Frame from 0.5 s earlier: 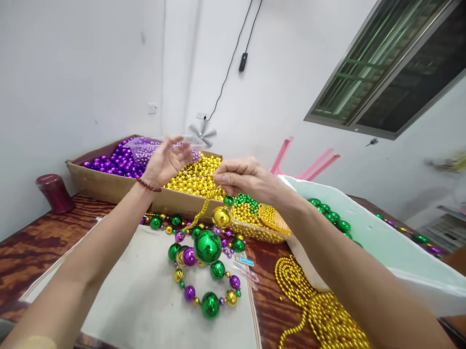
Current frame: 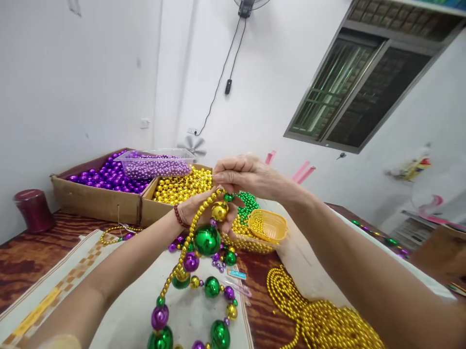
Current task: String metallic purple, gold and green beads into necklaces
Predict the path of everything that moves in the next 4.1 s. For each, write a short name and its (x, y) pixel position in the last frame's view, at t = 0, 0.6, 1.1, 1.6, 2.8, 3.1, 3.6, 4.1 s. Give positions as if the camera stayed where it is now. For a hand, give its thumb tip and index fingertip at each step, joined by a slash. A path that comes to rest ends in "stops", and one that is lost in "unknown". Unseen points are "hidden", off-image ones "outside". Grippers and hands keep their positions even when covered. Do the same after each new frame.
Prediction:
purple, gold and green bead necklace: (198, 258) (215, 267) (243, 252) (268, 236) (208, 271) (200, 268) (201, 264) (204, 271)
left hand: (220, 189)/(236, 209) (262, 173)/(268, 179) (305, 135)/(295, 129) (345, 83)/(323, 90) (200, 233)/(196, 236) (186, 234)/(179, 237) (187, 243)/(181, 244) (184, 256)/(177, 259)
right hand: (210, 177)/(221, 189) (235, 154)/(254, 165) (286, 99)/(305, 106) (311, 46)/(321, 62) (192, 214)/(196, 221) (193, 220)/(195, 226) (180, 266)/(173, 270) (175, 277)/(171, 286)

